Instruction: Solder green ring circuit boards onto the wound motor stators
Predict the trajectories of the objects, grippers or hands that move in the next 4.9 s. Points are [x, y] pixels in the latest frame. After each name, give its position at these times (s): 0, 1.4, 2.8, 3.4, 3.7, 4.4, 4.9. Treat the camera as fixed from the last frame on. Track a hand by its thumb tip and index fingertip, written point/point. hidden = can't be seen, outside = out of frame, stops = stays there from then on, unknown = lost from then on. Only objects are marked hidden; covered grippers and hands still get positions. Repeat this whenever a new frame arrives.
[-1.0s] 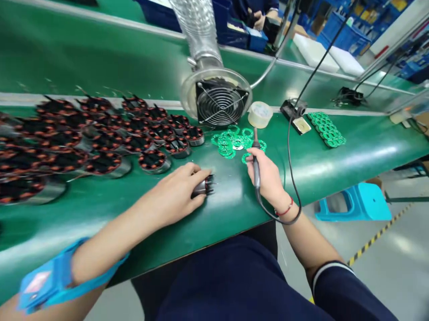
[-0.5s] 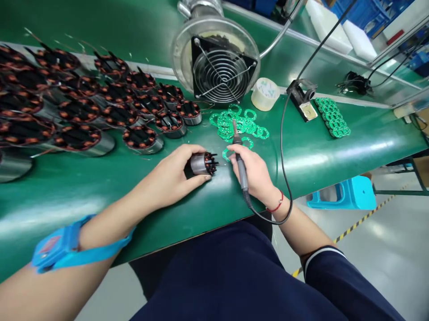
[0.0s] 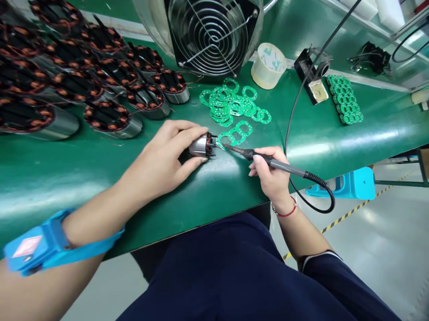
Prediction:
soldering iron: [271, 162] [262, 166] [231, 150] [236, 159] [242, 168] [245, 167] [232, 151]
wound motor stator: [202, 145] [201, 146] [211, 159] [214, 163] [217, 166] [215, 165] [211, 156]
green ring circuit board: [226, 140] [226, 140] [221, 154] [222, 157] [220, 160] [217, 160] [214, 151]
left hand: [205, 154]/[209, 131] [202, 152]/[210, 136] [207, 164]/[213, 154] [205, 161]/[215, 148] [227, 170]/[225, 153] [218, 166]/[227, 145] [193, 163]/[190, 167]
right hand: [253, 155]/[253, 153] [244, 160]/[241, 140] [217, 160]/[206, 134] [212, 165]/[214, 140] [233, 168]/[218, 146] [227, 169]/[227, 149] [206, 162]/[207, 137]

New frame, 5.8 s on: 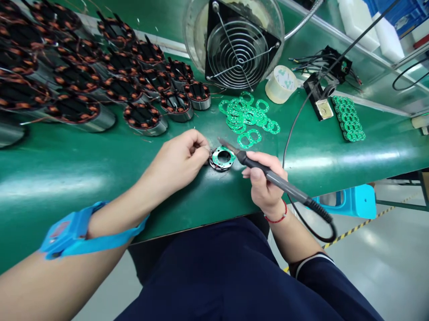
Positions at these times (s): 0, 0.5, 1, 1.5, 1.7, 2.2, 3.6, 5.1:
soldering iron: [271, 176] [274, 176] [237, 162] [245, 155] [240, 157] [233, 156] [237, 168] [238, 157]
wound motor stator: [221, 161] [220, 161] [220, 161] [226, 157] [216, 158] [213, 155] [211, 161] [221, 156]
green ring circuit board: [223, 157] [223, 157] [223, 157] [227, 153] [217, 154] [217, 152] [212, 157] [222, 151]
left hand: [206, 150]/[205, 153] [206, 149]/[205, 153] [208, 147]/[206, 151] [206, 154]/[204, 160] [201, 145]/[200, 151] [218, 163]/[215, 143] [204, 143]/[202, 149] [207, 157]/[216, 148]
right hand: [247, 170]/[240, 154] [249, 172]/[244, 159] [231, 169]/[208, 142] [220, 164]/[224, 137] [217, 167]/[220, 136] [212, 160]/[209, 139] [221, 160]/[208, 142] [219, 161]/[219, 131]

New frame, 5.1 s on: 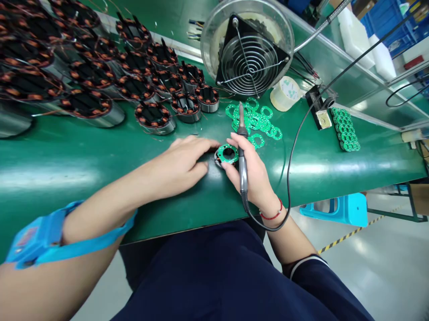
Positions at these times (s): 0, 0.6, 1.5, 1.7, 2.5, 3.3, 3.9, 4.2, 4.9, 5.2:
soldering iron: [243, 160] [240, 164] [234, 164] [234, 165] [270, 178] [270, 174] [241, 163] [242, 164] [237, 161] [238, 160]
wound motor stator: [225, 158] [225, 160] [216, 161] [216, 162] [213, 162] [214, 162] [214, 161] [216, 157] [220, 156] [221, 157]
green ring circuit board: [227, 153] [226, 157] [218, 158] [218, 158] [215, 157] [215, 156] [217, 156] [219, 154] [223, 152] [223, 154]
left hand: [212, 159]/[221, 150] [218, 157]/[216, 161] [204, 154]/[201, 147] [206, 155]/[203, 156] [202, 148]/[203, 152] [205, 149]/[201, 148] [206, 149]/[205, 145] [221, 170]/[220, 145] [220, 166]/[219, 135] [215, 165]/[219, 142]
right hand: [224, 163]/[226, 135] [218, 167]/[224, 139] [214, 169]/[215, 139] [212, 171]/[210, 141] [249, 174]/[243, 156] [245, 170]/[241, 157] [218, 163]/[226, 134] [225, 159]/[228, 140] [216, 163]/[223, 138] [215, 162]/[224, 140]

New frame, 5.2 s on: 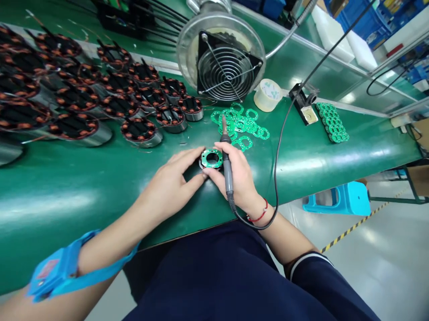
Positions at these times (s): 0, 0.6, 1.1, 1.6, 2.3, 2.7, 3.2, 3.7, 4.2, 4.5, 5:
soldering iron: [227, 163] [224, 170] [245, 172] [243, 172] [244, 150] [248, 161] [270, 169] [272, 169] [259, 170] [249, 168] [246, 167]
wound motor stator: [210, 162] [209, 168] [96, 199] hidden hidden hidden hidden hidden hidden hidden hidden
green ring circuit board: [212, 159] [211, 165] [83, 200] hidden hidden hidden hidden hidden hidden hidden hidden
wound motor stator: [9, 150] [9, 150] [9, 150] outside [190, 186] [205, 163] [209, 154] [209, 156] [210, 157] [207, 165] [219, 168]
left hand: [205, 171]/[208, 148] [211, 175]/[212, 153] [120, 201]/[90, 183] [22, 183]/outside [174, 188]/[175, 171] [210, 173]/[206, 152] [212, 162]/[213, 142] [210, 160]/[214, 142] [211, 162]/[213, 144] [217, 173]/[209, 154] [213, 173]/[224, 159]
right hand: [205, 167]/[211, 145] [206, 174]/[204, 149] [231, 167]/[227, 152] [229, 167]/[224, 151] [238, 155]/[230, 139] [238, 158]/[227, 145] [251, 162]/[248, 162] [251, 161]/[247, 163] [246, 161]/[242, 145] [229, 162]/[233, 145] [219, 176]/[229, 145]

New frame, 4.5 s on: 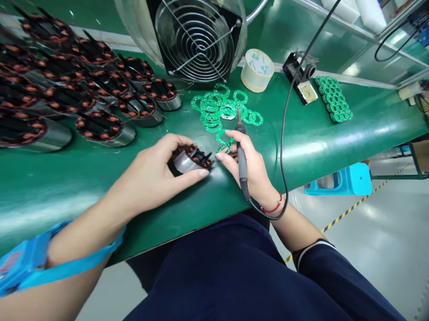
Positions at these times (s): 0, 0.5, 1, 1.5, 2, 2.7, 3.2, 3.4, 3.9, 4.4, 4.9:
soldering iron: [241, 159] [237, 159] [225, 164] [236, 152] [226, 154] [242, 158] [223, 152] [222, 147] [221, 163] [258, 173] [218, 161]
wound motor stator: [191, 160] [208, 162] [206, 163] [219, 152] [209, 157] [212, 158] [209, 156] [207, 155] [197, 158] stops
green ring circuit board: [225, 148] [226, 147] [227, 146] [228, 146] [213, 151] [213, 154] [211, 152] [208, 151] [199, 154] stops
left hand: [205, 168]/[196, 147] [201, 169]/[213, 151] [195, 167]/[211, 152] [210, 162]/[217, 142] [203, 160]/[210, 142] [219, 160]/[223, 143] [204, 166]/[200, 150] [186, 159]/[185, 162] [190, 151]/[188, 156] [182, 151]/[181, 160] [181, 153]/[178, 162]
right hand: [218, 154]/[221, 134] [206, 171]/[214, 135] [208, 175]/[210, 151] [225, 153]/[216, 128] [209, 158]/[204, 133] [227, 158]/[224, 140] [217, 161]/[199, 136] [200, 159]/[193, 134] [202, 159]/[188, 143] [225, 171]/[216, 163] [207, 162]/[185, 140]

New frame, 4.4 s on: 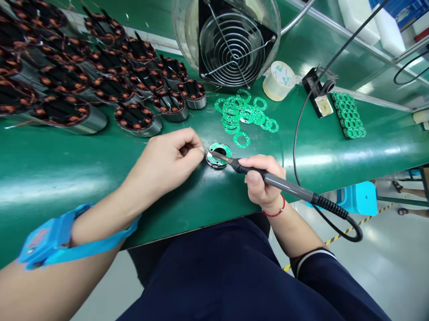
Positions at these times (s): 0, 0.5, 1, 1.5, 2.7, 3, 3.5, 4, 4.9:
soldering iron: [275, 180] [234, 163] [243, 157] [237, 169] [255, 161] [231, 160] [237, 158] [247, 169] [251, 155]
left hand: [203, 149]/[199, 157] [202, 151]/[197, 159] [205, 147]/[205, 151] [210, 147]/[205, 151] [200, 144]/[197, 149] [201, 143]/[199, 148] [212, 150]/[209, 154] [207, 146]/[204, 152] [205, 149]/[201, 151]
right hand: [244, 174]/[235, 165] [223, 163]/[208, 140] [224, 160]/[218, 133] [221, 164]/[206, 148] [237, 159]/[235, 131] [222, 164]/[205, 138] [217, 165]/[214, 136] [231, 159]/[220, 137] [232, 155]/[234, 128]

